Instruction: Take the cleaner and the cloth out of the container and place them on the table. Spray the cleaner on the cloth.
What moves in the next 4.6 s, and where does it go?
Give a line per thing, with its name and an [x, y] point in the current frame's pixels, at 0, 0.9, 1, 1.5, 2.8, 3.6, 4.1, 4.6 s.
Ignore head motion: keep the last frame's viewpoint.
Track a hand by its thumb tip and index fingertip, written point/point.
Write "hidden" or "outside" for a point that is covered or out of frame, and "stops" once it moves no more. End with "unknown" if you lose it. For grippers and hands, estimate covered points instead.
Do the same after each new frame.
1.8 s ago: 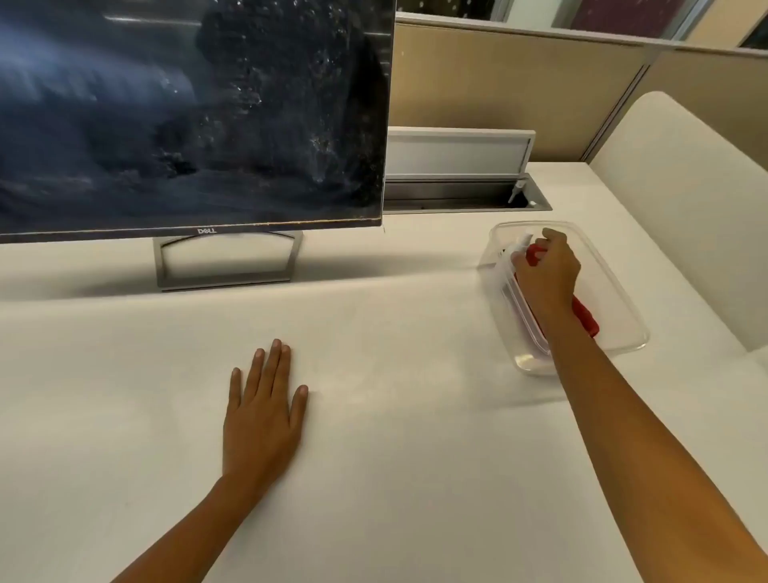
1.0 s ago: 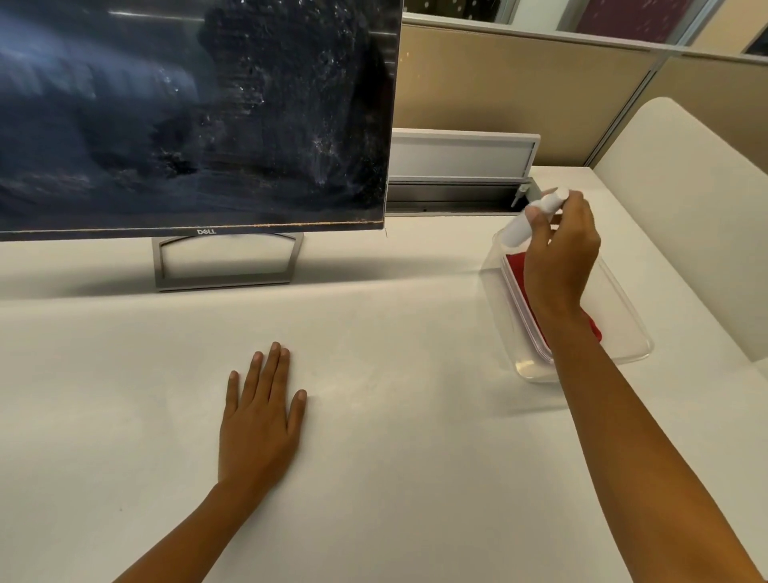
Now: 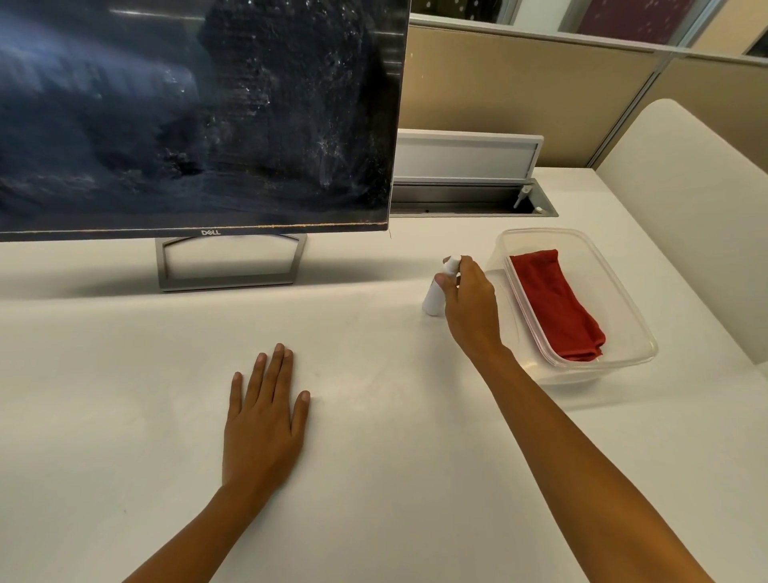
small white spray bottle: [440, 287] [439, 289] [439, 289] [439, 289] [439, 289] [439, 289] [448, 283] [437, 346]
red cloth: [557, 305] [565, 295] [566, 295] [556, 287] [386, 365] stops
right hand: [438, 275]/[451, 265] [528, 306]/[537, 278] [534, 305]/[537, 277] [574, 270]/[574, 267] [355, 350]/[358, 307] [426, 307]/[444, 300] [430, 285]/[455, 259] [432, 323]/[432, 290]

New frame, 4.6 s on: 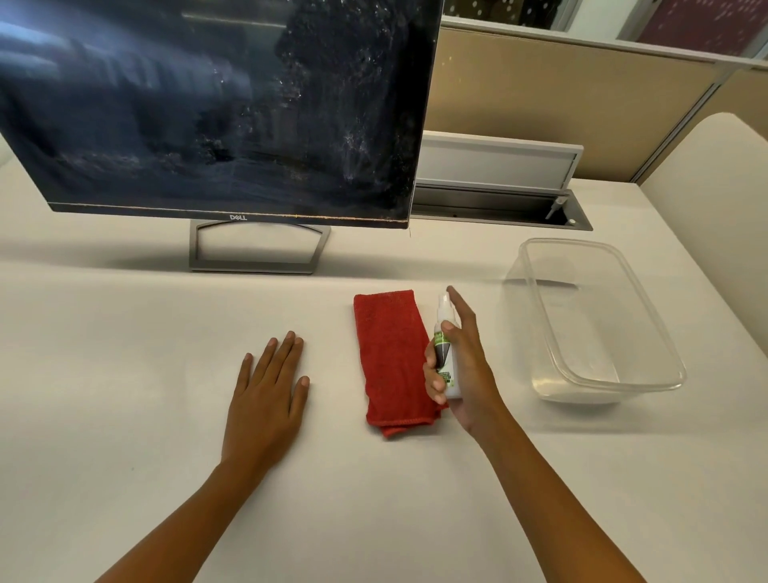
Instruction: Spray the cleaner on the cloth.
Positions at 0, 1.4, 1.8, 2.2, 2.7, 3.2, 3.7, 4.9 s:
small white spray bottle: [446, 349] [419, 308] [434, 352] [440, 376] [456, 381] [443, 407] [420, 346] [446, 312]
right hand: [441, 324]/[445, 291] [416, 313]/[398, 275] [431, 354]/[397, 314] [448, 382]/[410, 349] [457, 391]/[427, 349] [447, 420]/[412, 380] [421, 346]/[387, 318] [445, 318]/[428, 281]

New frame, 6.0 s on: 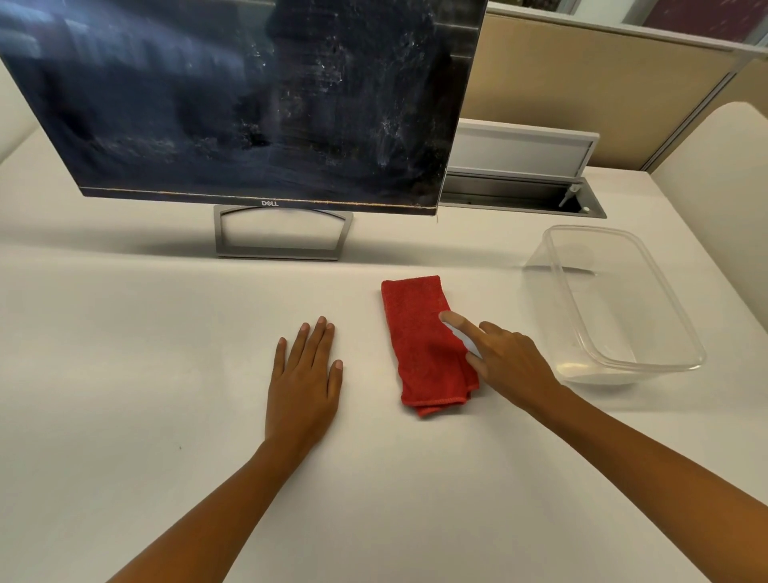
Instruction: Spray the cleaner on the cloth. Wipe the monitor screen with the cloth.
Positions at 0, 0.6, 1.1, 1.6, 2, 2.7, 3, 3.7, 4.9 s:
small white spray bottle: [469, 343] [434, 299] [474, 273] [501, 281] stops
red cloth: [427, 344] [427, 344] [427, 344] [427, 344] [427, 344] [421, 342] [413, 334] [407, 134] [316, 56]
left hand: [334, 363]/[326, 322] [334, 362]/[326, 322] [335, 361]/[326, 321] [335, 362]/[326, 321] [334, 361]/[326, 321] [337, 362]/[326, 322] [333, 360]/[325, 322] [235, 159]/[232, 115] outside
right hand: [468, 347]/[443, 310] [439, 299]/[411, 265] [458, 274]/[482, 240] [486, 268]/[519, 254] [481, 296]/[532, 260] [434, 335]/[455, 306] [428, 323]/[442, 304] [408, 125]/[441, 118] [294, 74]/[297, 0]

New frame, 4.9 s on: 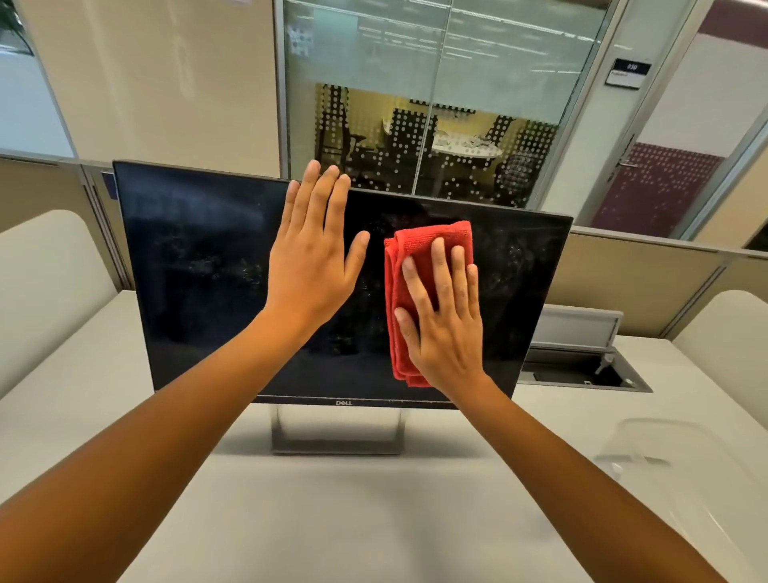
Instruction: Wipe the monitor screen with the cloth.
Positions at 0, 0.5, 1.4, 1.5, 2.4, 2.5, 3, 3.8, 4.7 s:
red cloth: [427, 301] [463, 297] [432, 341] [477, 317] [408, 280] [434, 280] [419, 310] [479, 381] [507, 315]
left hand: [363, 226]/[339, 172] [348, 231]/[335, 173] [347, 237]/[335, 179] [347, 235]/[334, 180] [340, 235]/[336, 181] [337, 235]/[335, 178] [340, 234]/[336, 180] [348, 235]/[337, 180] [345, 239]/[336, 181]
right hand: [394, 302]/[409, 256] [447, 283]/[497, 253] [419, 341]/[430, 300] [454, 311]/[485, 271] [376, 276]/[397, 227] [402, 275]/[426, 227] [397, 313]/[397, 269] [455, 369]/[479, 331] [489, 300]/[525, 267]

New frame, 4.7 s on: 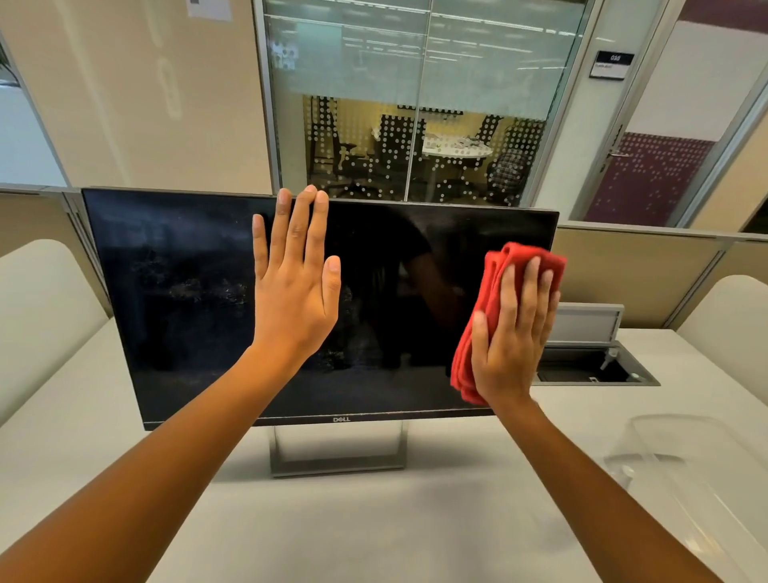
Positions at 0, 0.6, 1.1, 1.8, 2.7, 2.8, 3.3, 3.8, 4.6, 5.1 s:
red cloth: [502, 320] [454, 391] [438, 414] [422, 362] [302, 339] [334, 332] [245, 359] [270, 270] [231, 292] [164, 320]
left hand: [327, 252]/[314, 194] [332, 251]/[315, 195] [333, 251]/[316, 195] [311, 258]/[296, 200] [42, 312]/[110, 294] [34, 308]/[110, 293] [25, 315]/[115, 297] [23, 319]/[106, 300] [22, 320]/[107, 300] [16, 318]/[117, 305]
right hand: [483, 304]/[517, 268] [435, 392]/[436, 358] [418, 426]/[405, 395] [388, 358]/[400, 314] [282, 337]/[270, 292] [312, 321]/[315, 273] [218, 373]/[190, 334] [245, 250]/[256, 198] [212, 279]/[193, 229] [119, 327]/[98, 276]

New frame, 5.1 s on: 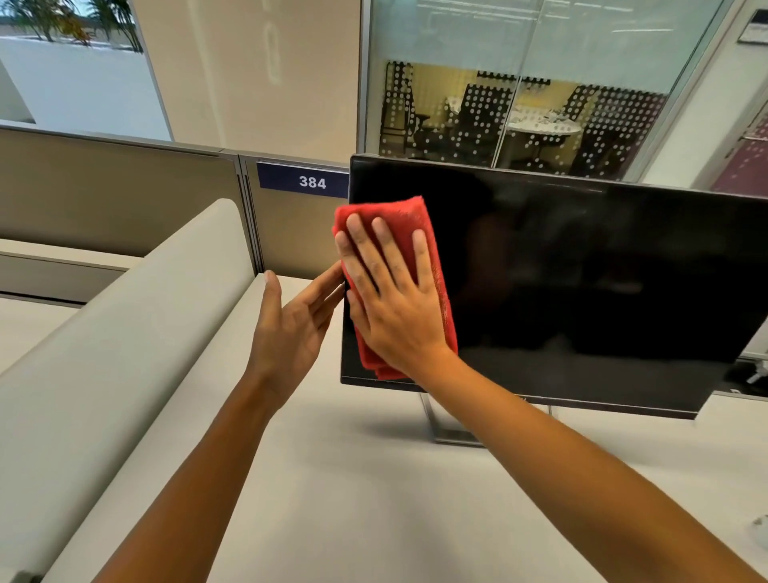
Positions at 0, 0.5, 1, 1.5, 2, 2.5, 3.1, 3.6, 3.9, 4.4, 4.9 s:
red cloth: [395, 286] [410, 361] [571, 377] [563, 366] [440, 370] [532, 322] [404, 392] [372, 400] [409, 410] [428, 420] [431, 419]
left hand: [284, 272]/[348, 267] [286, 274]/[342, 260] [290, 278]/[343, 261] [300, 285]/[338, 264] [319, 288]/[343, 262] [312, 281]/[343, 263] [306, 278]/[344, 260] [301, 282]/[342, 260] stops
right hand: [350, 288]/[350, 239] [378, 363]/[375, 326] [553, 367]/[601, 341] [546, 346]/[602, 339] [425, 383]/[402, 351] [490, 307]/[538, 265] [389, 408]/[362, 376] [357, 412]/[318, 386] [396, 412]/[358, 393] [412, 425]/[378, 396] [421, 430]/[398, 396]

